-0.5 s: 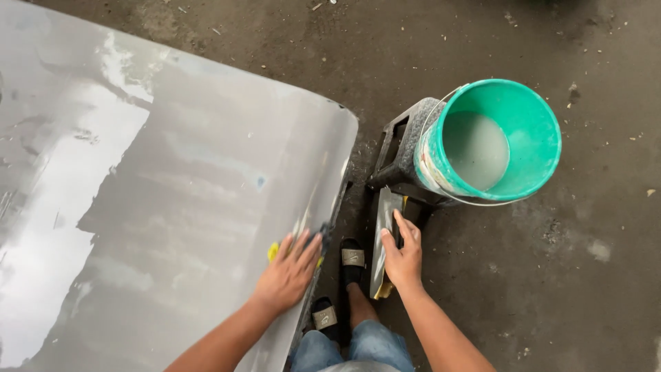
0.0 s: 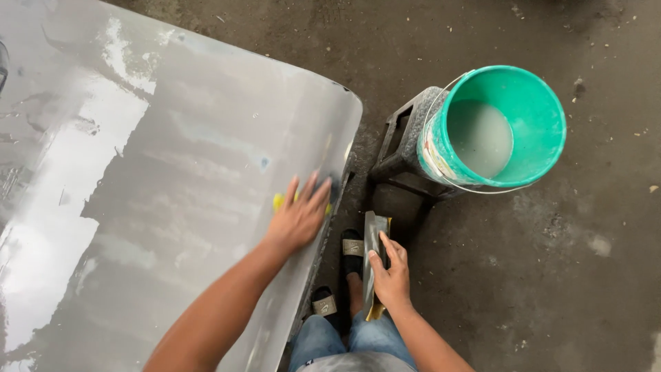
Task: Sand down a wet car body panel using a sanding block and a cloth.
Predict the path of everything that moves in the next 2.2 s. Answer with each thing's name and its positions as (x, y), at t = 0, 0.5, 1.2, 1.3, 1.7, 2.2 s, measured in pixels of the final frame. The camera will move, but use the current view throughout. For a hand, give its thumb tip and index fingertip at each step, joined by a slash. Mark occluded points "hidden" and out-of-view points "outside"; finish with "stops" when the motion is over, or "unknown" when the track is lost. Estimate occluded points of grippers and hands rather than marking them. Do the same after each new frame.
yellow and gray cloth: (306, 198) (250, 239) (212, 171) stops
sanding block with dark sandpaper: (376, 265) (377, 261) (285, 293) (293, 262) (319, 166) (344, 131)
left hand: (318, 213)/(326, 193) (262, 262)/(257, 235) (229, 179)/(211, 158) stops
right hand: (372, 253)/(382, 234) (374, 251)/(386, 231) (279, 301)/(271, 278) (285, 263)/(280, 239) (310, 158)/(316, 131) (337, 124)/(347, 100)

